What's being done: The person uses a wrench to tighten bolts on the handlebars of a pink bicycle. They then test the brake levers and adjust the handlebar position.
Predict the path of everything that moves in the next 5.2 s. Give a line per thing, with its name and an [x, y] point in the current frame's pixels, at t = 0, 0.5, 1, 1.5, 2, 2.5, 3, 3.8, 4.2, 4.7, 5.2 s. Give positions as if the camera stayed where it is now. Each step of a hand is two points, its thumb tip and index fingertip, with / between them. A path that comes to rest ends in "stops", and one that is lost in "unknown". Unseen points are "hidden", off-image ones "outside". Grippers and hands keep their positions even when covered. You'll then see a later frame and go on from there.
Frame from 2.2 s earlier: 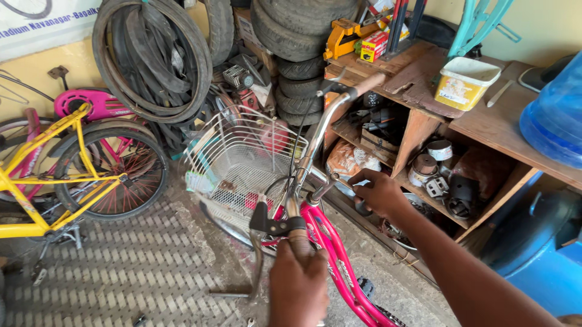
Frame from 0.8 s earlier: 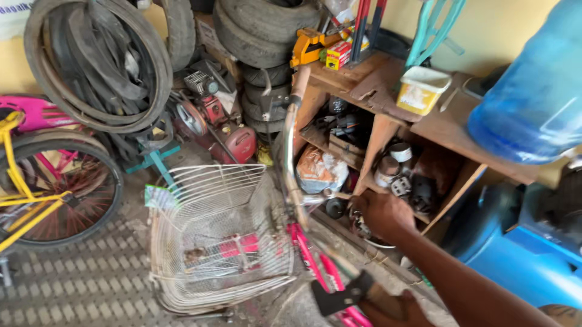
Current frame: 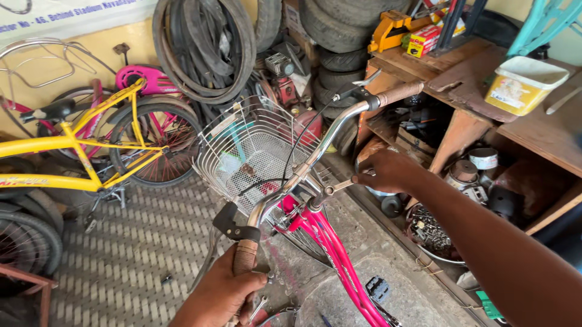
pink bicycle with white basket: [305, 218] [305, 221] [294, 236] [292, 243] [289, 249] [285, 256] [285, 251] [285, 253] [286, 252] [301, 251] [309, 232]
silver combination wrench: [347, 183] [346, 187] [305, 218] [291, 207] [282, 216] [273, 210] [265, 215] [269, 217] [269, 225] [289, 210] [326, 175]
left hand: [265, 278]/[260, 250] [262, 283]/[256, 256] [281, 232]/[244, 211] [278, 231]/[245, 202] [275, 245]/[236, 217] [266, 251]/[234, 226] [297, 104]/[270, 88] [296, 104]/[272, 97] [299, 111]/[277, 101] [275, 200]/[249, 168] outside/[224, 313]
right hand: [355, 182]/[362, 176] [353, 184]/[359, 181] [312, 218]/[326, 214] [295, 201]/[294, 192] [290, 208]/[289, 191] [285, 141]/[269, 158] [273, 151]/[273, 167] [276, 150]/[275, 167] [286, 158]/[281, 175] [307, 154]/[304, 168] [334, 137]/[327, 143]

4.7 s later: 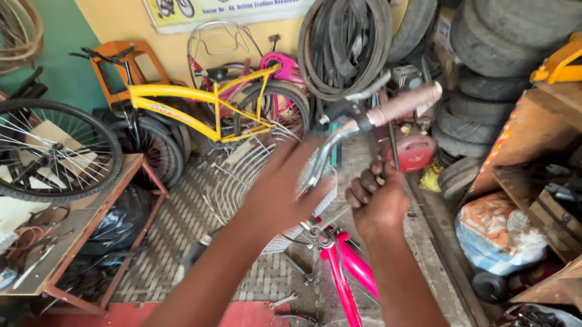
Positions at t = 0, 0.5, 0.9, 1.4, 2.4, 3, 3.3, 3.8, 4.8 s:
pink bicycle with white basket: [329, 250] [358, 247] [360, 238] [361, 229] [374, 232] [379, 238] [379, 238] [384, 242] outside
silver combination wrench: [344, 210] [407, 197] [428, 199] [432, 209] [471, 240] [481, 244] [477, 244] [482, 248] outside
left hand: [325, 185]/[313, 144] [262, 301]/[246, 273] [282, 296]/[273, 264] [300, 285]/[295, 259] [337, 305]/[323, 274] [350, 320]/[329, 282] outside/[348, 301] outside/[356, 307] [310, 270]/[306, 259]
right hand: [388, 161]/[378, 173] [435, 157]/[424, 162] [475, 167]/[463, 171] [451, 204]/[466, 198] [499, 248]/[511, 260] [510, 247]/[525, 257] [490, 256]/[518, 266] [480, 251]/[505, 265] outside

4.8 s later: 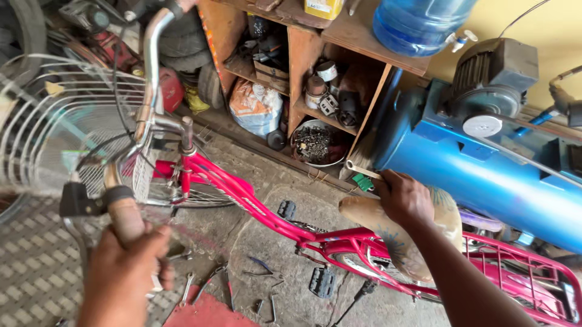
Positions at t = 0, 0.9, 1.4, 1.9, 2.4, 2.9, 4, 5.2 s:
pink bicycle with white basket: [246, 200] [157, 162] [144, 155] [141, 146] [135, 161] [168, 164] [180, 158] [200, 141]
silver combination wrench: [371, 174] [403, 144] [306, 110] [192, 69] [175, 82] [160, 94] [221, 164] [123, 224]
left hand: [162, 228]/[150, 227] [101, 184]/[83, 137] [62, 164]/[51, 164] [37, 171]/[15, 161] [64, 177]/[80, 156] [56, 135]/[72, 103] [140, 165]/[146, 162] [241, 113]/[285, 108]
right hand: [377, 180]/[382, 177] [380, 147]/[374, 152] [273, 133]/[273, 124] [216, 93]/[212, 101] [136, 82]/[138, 88] [175, 88]/[173, 100] [199, 171]/[222, 185] [99, 228]/[125, 229]

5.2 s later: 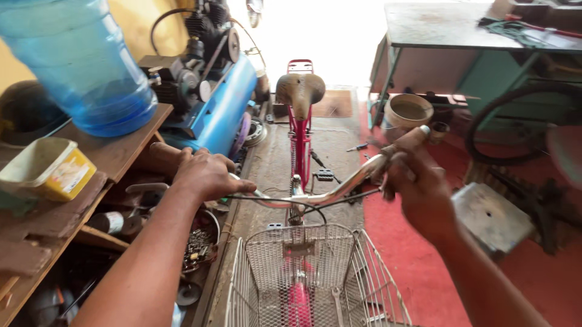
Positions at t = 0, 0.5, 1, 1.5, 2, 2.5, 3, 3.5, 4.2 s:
pink bicycle with white basket: [298, 200] [291, 203] [299, 210] [317, 215] [308, 216] [317, 223] [321, 226] [324, 233] [323, 223]
silver combination wrench: [387, 154] [346, 235] [355, 233] [394, 238] [381, 243] [369, 249] [389, 270] [363, 278] [336, 250]
left hand: [255, 191]/[234, 172] [283, 179]/[254, 163] [314, 177]/[287, 159] [333, 162]/[316, 163] [324, 168]/[301, 171] [335, 171]/[320, 168] [334, 174]/[320, 169] [339, 178]/[326, 170] [333, 177]/[307, 180]
right hand: [396, 166]/[388, 155] [358, 249]/[356, 238] [352, 249]/[363, 236] [397, 251]/[406, 259] [391, 258]/[396, 259] [363, 267]/[368, 272] [387, 282]/[384, 267] [366, 267]/[363, 264] [341, 243]/[337, 245]

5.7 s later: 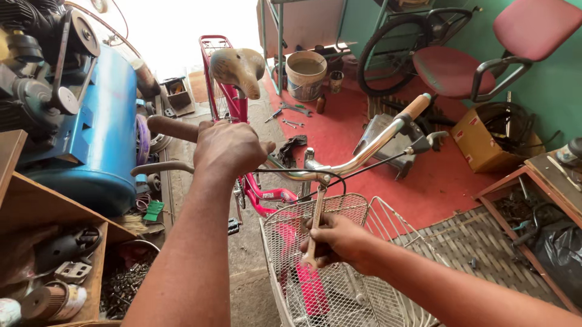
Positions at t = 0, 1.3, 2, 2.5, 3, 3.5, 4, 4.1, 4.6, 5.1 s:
pink bicycle with white basket: [282, 198] [276, 192] [287, 195] [290, 188] [282, 188] [279, 190] [279, 190] [271, 189] [257, 198] [233, 200]
silver combination wrench: [316, 224] [306, 216] [299, 221] [284, 242] [299, 229] [312, 216] [326, 221] [328, 222] [326, 240] [328, 225]
left hand: [272, 144]/[248, 154] [307, 221]/[292, 207] [319, 236]/[303, 253] [296, 250]/[298, 257] [316, 227]/[311, 223] [317, 229]/[318, 226] [307, 137]/[287, 120] [292, 148]/[265, 128] [232, 172]/[202, 167] [112, 239]/[98, 243]
right hand: [315, 229]/[308, 226] [305, 232]/[290, 229] [391, 154]/[389, 141] [382, 155]/[374, 142] [382, 154]/[377, 143] [336, 183]/[343, 187] [322, 215]/[319, 219] [323, 215]/[321, 218] [334, 258]/[341, 256] [351, 233]/[333, 231]

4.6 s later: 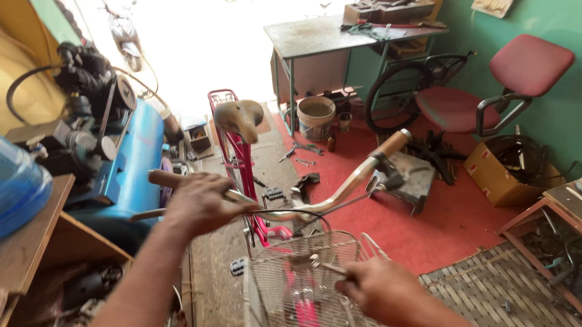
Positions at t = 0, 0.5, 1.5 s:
pink bicycle with white basket: [273, 232] [251, 235] [414, 306]
silver combination wrench: [338, 270] [339, 255] [571, 282]
left hand: [251, 206]/[224, 203] [147, 269]/[133, 274] outside
right hand: [347, 288]/[354, 287] [361, 262]/[345, 261] [568, 295]/[542, 280]

